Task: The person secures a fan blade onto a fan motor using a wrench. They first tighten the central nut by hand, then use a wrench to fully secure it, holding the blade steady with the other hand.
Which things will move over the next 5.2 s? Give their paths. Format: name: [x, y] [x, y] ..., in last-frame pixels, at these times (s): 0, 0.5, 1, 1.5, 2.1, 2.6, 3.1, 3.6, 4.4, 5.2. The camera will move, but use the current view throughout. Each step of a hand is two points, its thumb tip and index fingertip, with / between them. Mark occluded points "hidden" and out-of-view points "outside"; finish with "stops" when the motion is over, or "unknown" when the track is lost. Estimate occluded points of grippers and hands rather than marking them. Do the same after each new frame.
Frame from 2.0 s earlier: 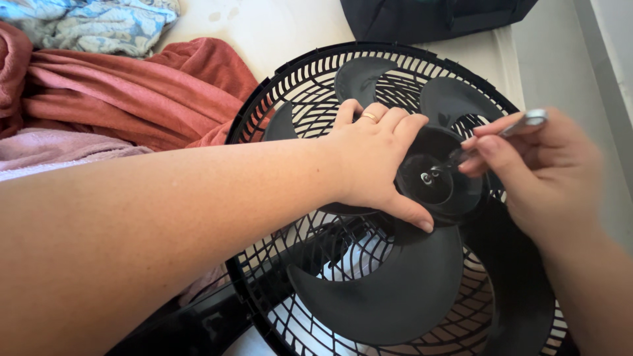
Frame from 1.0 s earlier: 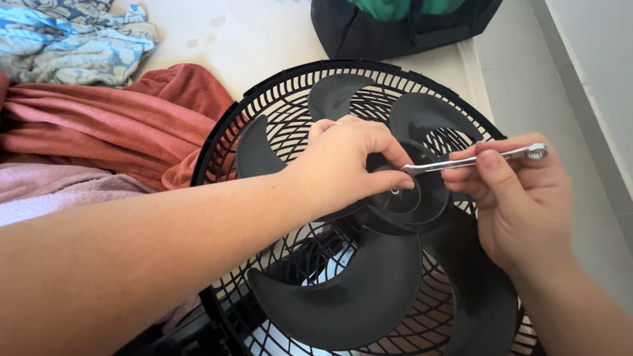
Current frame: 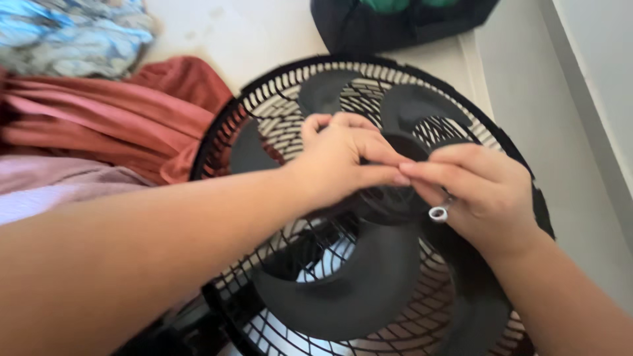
small silver combination wrench: [445, 205] [453, 203] [416, 192] [434, 175] [404, 178] [397, 174] [394, 174] [395, 178] stops
left hand: [401, 189]/[404, 177] [399, 206]/[402, 151] [401, 210]/[401, 144] [406, 221]/[399, 140] [406, 220]/[402, 144] [400, 218]/[397, 145] [400, 216]/[397, 146] [407, 225]/[403, 146] [405, 225]/[401, 150] [405, 224]/[401, 152]
right hand: [412, 183]/[412, 170] [413, 183]/[414, 167] [407, 200]/[404, 186] [418, 182]/[407, 170] [405, 180]/[395, 175] [402, 179]/[394, 173] [404, 181]/[392, 175] [402, 185]/[393, 179] [402, 183]/[394, 181] [406, 185]/[397, 181]

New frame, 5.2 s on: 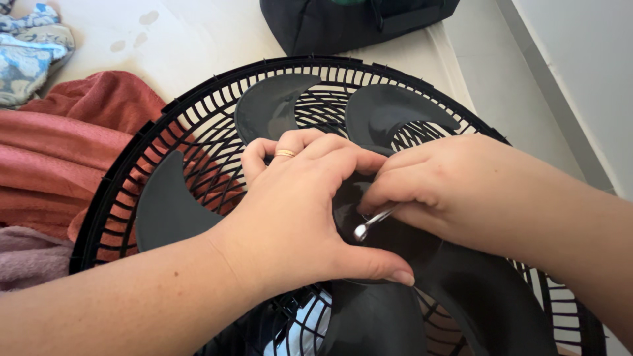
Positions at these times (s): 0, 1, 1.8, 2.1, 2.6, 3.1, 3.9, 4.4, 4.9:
small silver combination wrench: [381, 217] [382, 209] [381, 196] [390, 189] [387, 184] [382, 189] [388, 198] [396, 181] [392, 184]
left hand: [398, 289]/[383, 181] [397, 293]/[381, 175] [394, 284]/[379, 172] [391, 274]/[377, 168] [389, 272]/[374, 168] [389, 270]/[372, 164] [385, 287]/[380, 148] [386, 289]/[378, 139] [386, 289]/[376, 140]
right hand: [392, 222]/[380, 216] [395, 227]/[385, 213] [386, 221]/[386, 203] [387, 214]/[374, 199] [383, 215]/[381, 193] [378, 215]/[381, 195] [394, 212]/[368, 196] [392, 200]/[378, 185] [390, 208]/[380, 190]

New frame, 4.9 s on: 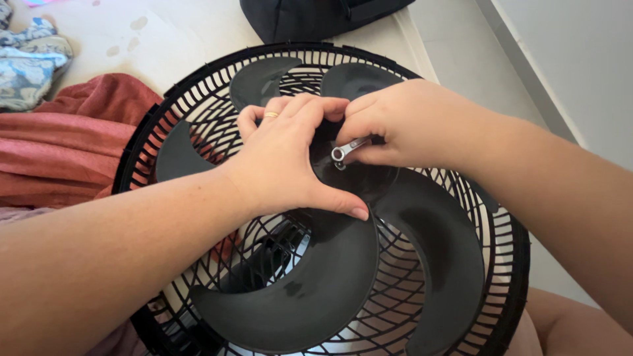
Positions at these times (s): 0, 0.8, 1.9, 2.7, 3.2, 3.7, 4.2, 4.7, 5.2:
small silver combination wrench: [358, 143] [353, 149] [352, 150] [351, 154] [355, 155] [350, 161] [352, 156] [353, 152] [392, 125]
right hand: [357, 162]/[349, 150] [351, 171]/[352, 151] [359, 164]/[349, 153] [363, 162]/[345, 156] [361, 165]/[349, 158] [362, 159]/[345, 159] [363, 164]/[347, 158] [361, 161]/[345, 157] [390, 144]/[380, 125]

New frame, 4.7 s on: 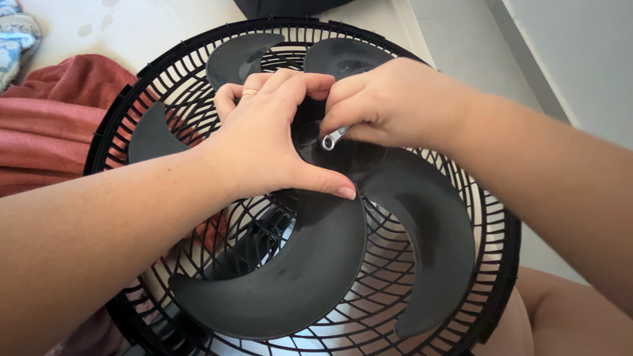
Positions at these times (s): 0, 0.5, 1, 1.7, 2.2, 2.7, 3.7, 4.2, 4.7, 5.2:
small silver combination wrench: [340, 133] [379, 101] [387, 193] stops
right hand: [348, 141]/[331, 136] [377, 122]/[366, 102] [394, 202]/[383, 185] [372, 156]/[363, 137] [341, 152]/[338, 141] [344, 147]/[341, 140] [341, 145]/[335, 133] [343, 142]/[336, 136] [341, 142]/[337, 133] [338, 143]/[331, 140]

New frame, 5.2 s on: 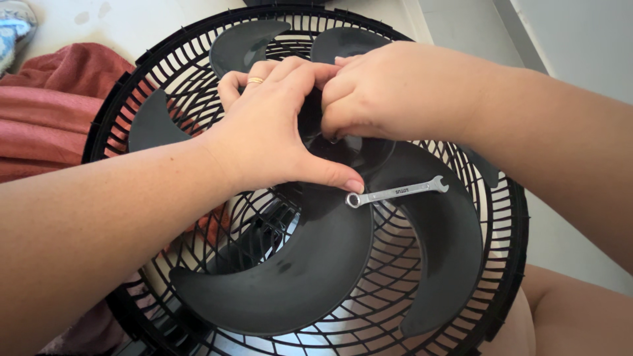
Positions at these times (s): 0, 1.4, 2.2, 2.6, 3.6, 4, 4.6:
right hand: [345, 138]/[338, 134] [350, 131]/[338, 119] [337, 139]/[335, 131] [338, 142]/[337, 125] [337, 140]/[333, 128] [338, 143]/[335, 128] [348, 128]/[335, 116]

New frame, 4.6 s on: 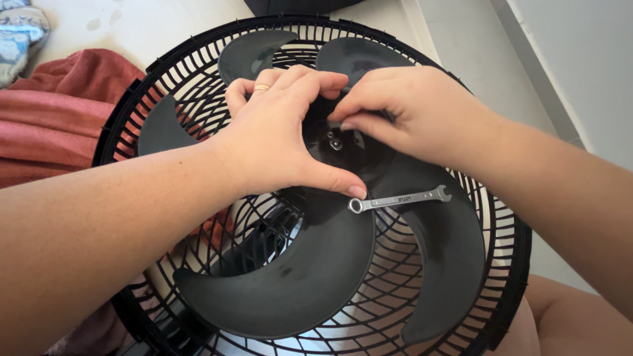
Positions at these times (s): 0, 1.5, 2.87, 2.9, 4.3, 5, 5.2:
small metal nut: [335, 143] [335, 145] [335, 143] [336, 142] [420, 219] [465, 231] [467, 234]
right hand: [352, 132]/[340, 120] [353, 147]/[345, 137] [352, 147]/[347, 134] [352, 147]/[347, 134] [439, 218]/[429, 216] [481, 226]/[459, 233] [482, 230]/[459, 235]

